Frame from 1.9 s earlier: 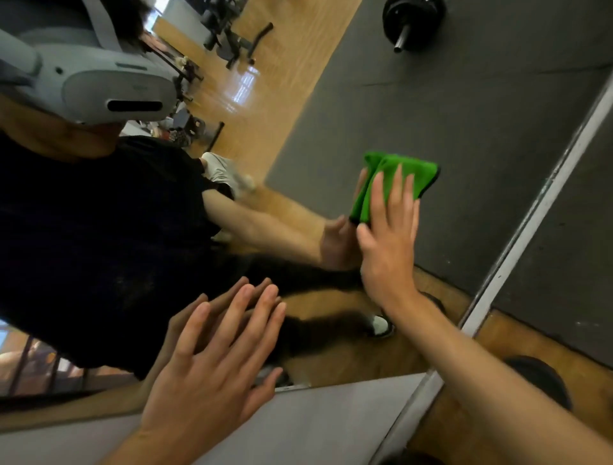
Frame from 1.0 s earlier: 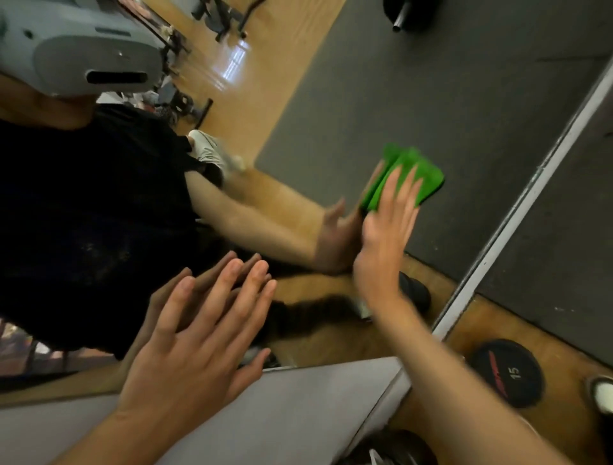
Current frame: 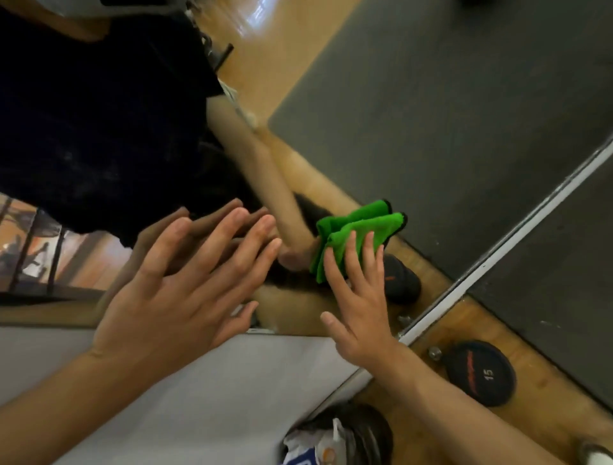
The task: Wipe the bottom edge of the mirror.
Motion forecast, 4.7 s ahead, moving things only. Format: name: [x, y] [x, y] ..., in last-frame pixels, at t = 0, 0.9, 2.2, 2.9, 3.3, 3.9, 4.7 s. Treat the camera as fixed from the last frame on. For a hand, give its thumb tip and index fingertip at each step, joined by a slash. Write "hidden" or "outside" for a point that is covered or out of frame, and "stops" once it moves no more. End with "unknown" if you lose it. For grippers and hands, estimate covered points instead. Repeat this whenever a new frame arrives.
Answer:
green cleaning cloth: [359, 244] [343, 253] [339, 312] [365, 308] [364, 309] [366, 307] [388, 312]
left hand: [240, 283]/[259, 227] [276, 282]/[270, 239] [290, 320]/[299, 295] [299, 318]/[298, 289] [336, 323]/[350, 300] [346, 322]/[357, 300] [345, 322]/[356, 299]
right hand: [319, 297]/[325, 239] [322, 286]/[308, 255] [365, 330]/[335, 334] [379, 328]/[355, 330] [377, 330]/[354, 328] [370, 332]/[351, 324] [391, 336]/[375, 325]

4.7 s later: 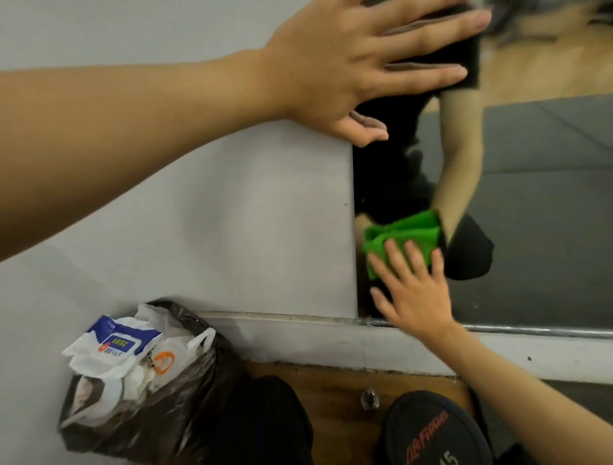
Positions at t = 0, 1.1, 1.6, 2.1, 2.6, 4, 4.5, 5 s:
green cleaning cloth: [404, 247] [428, 189] outside [437, 174] [417, 164] outside outside outside
left hand: [391, 114]/[458, 64] [334, 120]/[336, 42] [337, 133]/[326, 59] stops
right hand: [374, 284]/[374, 246] [385, 226]/[394, 180] [394, 49]/outside [405, 217]/[396, 174] [374, 206]/[377, 157] outside outside outside

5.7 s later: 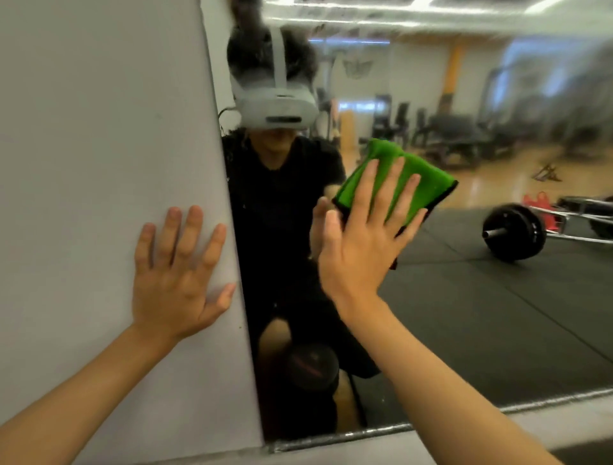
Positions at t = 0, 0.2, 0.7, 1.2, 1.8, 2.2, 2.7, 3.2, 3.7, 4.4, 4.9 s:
green cleaning cloth: [397, 187] [336, 244] [328, 266] [307, 287] [281, 328] [414, 300] [458, 267] [469, 185] [423, 222] [387, 324] [430, 336]
left hand: [231, 271]/[218, 217] [230, 272]/[217, 219] [229, 272]/[215, 218] [232, 274]/[217, 217] [245, 281]/[214, 216] [249, 280]/[208, 216] [249, 282]/[209, 218] [248, 283]/[212, 217] [248, 282]/[212, 217] [300, 354]/[319, 303] [302, 364]/[328, 316]
right hand: [336, 206]/[378, 164] [315, 291]/[310, 247] [298, 310]/[300, 262] [273, 331]/[275, 285] [262, 379]/[254, 336] [374, 301]/[413, 284] [414, 270]/[458, 252] [414, 196]/[463, 163] [379, 251]/[399, 208] [351, 336]/[374, 304] [403, 344]/[425, 323]

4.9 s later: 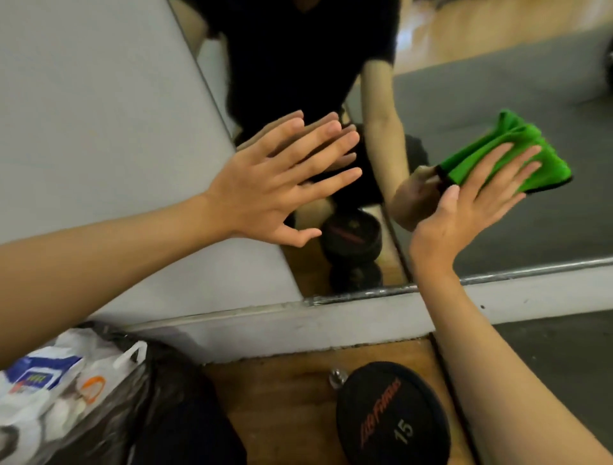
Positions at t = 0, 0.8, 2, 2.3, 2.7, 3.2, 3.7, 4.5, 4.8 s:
green cleaning cloth: [508, 163] [404, 236] [400, 278] [479, 265] [411, 206] outside outside outside outside
left hand: [324, 213]/[351, 148] [322, 197]/[349, 142] [323, 200]/[341, 147] [324, 198]/[342, 146] [323, 197]/[345, 150] [317, 201]/[345, 156] [318, 205]/[343, 155] outside outside
right hand: [463, 177]/[501, 150] [349, 254]/[378, 221] [357, 266]/[403, 266] [447, 242]/[486, 256] [360, 219]/[396, 189] [397, 9]/outside outside outside outside

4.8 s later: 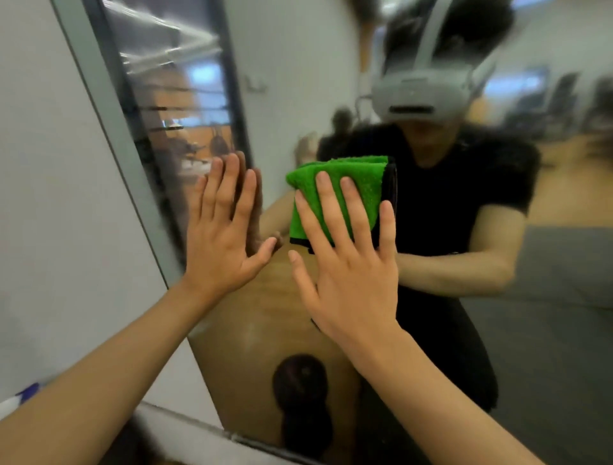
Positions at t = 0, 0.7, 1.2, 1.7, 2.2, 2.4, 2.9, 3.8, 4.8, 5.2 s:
green cleaning cloth: [341, 201] [359, 190] [539, 58] [355, 81] [303, 89] [366, 108] [288, 118] [353, 212] [383, 124] [394, 108]
right hand: [301, 246]/[310, 187] [314, 241]/[322, 181] [442, 138]/[482, 46] [330, 162]/[321, 84] [262, 165]/[268, 83] [345, 186]/[336, 111] [265, 195]/[256, 122] [350, 281]/[321, 223] [350, 210]/[342, 132] [354, 189]/[360, 107]

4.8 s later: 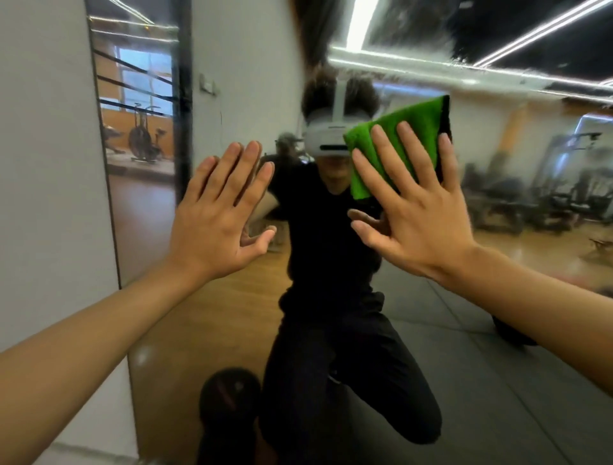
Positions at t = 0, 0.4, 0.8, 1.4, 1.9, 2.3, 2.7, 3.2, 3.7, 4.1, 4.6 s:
green cleaning cloth: [400, 146] [411, 136] [302, 132] [323, 197] [395, 226] [457, 264] [313, 291] [300, 305] [310, 313] [322, 319] [275, 331]
left hand: [269, 219]/[260, 156] [270, 218]/[260, 154] [269, 215]/[257, 155] [270, 216]/[260, 153] [267, 215]/[264, 155] [265, 214]/[260, 153] [266, 215]/[263, 155] [264, 217]/[260, 157] [247, 265]/[250, 210] [249, 304]/[239, 257] [248, 307]/[236, 258]
right hand: [357, 213]/[363, 146] [364, 194]/[382, 129] [248, 188]/[272, 121] [268, 237]/[296, 183] [329, 241]/[376, 208] [405, 290]/[435, 250] [292, 340]/[289, 292] [266, 350]/[273, 298] [287, 363]/[286, 312] [305, 359]/[299, 316] [250, 372]/[250, 327]

